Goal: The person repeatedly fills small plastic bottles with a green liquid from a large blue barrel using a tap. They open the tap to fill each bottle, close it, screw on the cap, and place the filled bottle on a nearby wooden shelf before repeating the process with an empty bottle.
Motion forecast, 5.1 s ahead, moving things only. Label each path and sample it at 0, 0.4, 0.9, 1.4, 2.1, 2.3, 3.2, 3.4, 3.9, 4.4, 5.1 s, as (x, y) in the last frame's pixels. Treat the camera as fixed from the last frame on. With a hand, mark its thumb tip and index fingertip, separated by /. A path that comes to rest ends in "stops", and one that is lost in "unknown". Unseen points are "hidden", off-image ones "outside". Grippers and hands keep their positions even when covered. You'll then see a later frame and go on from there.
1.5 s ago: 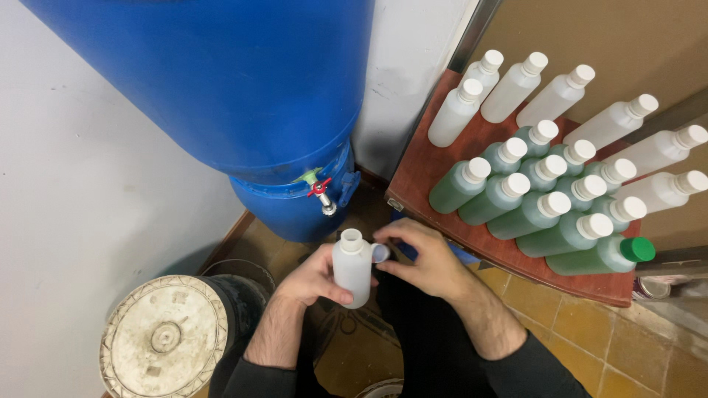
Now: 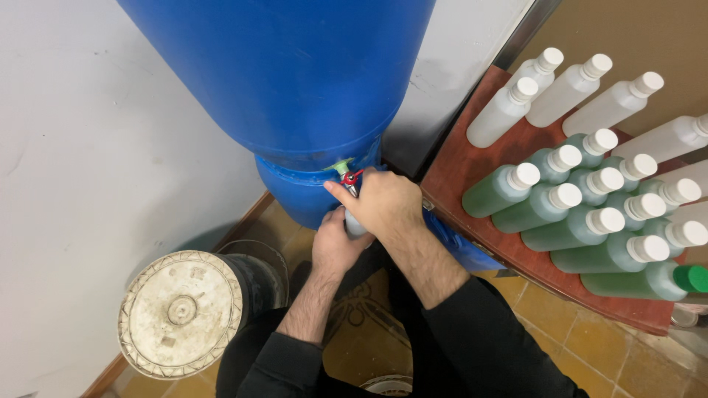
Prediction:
right hand: (327, 187)/(371, 192) (324, 188)/(362, 199) (341, 191)/(366, 188) (333, 198)/(370, 183) (378, 242)/(386, 242) (376, 245)/(385, 244) (372, 265)/(380, 251) (369, 272)/(377, 255) (377, 275)/(381, 256) (385, 264)/(387, 249) (396, 260)/(400, 247)

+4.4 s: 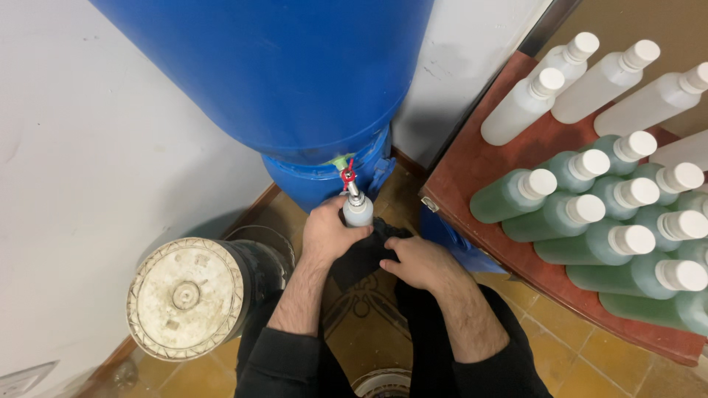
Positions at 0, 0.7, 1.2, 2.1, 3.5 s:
right hand: (383, 262)/(387, 245) (395, 258)/(401, 244) (398, 258)/(405, 243) (393, 258)/(400, 242) (392, 260)/(398, 242)

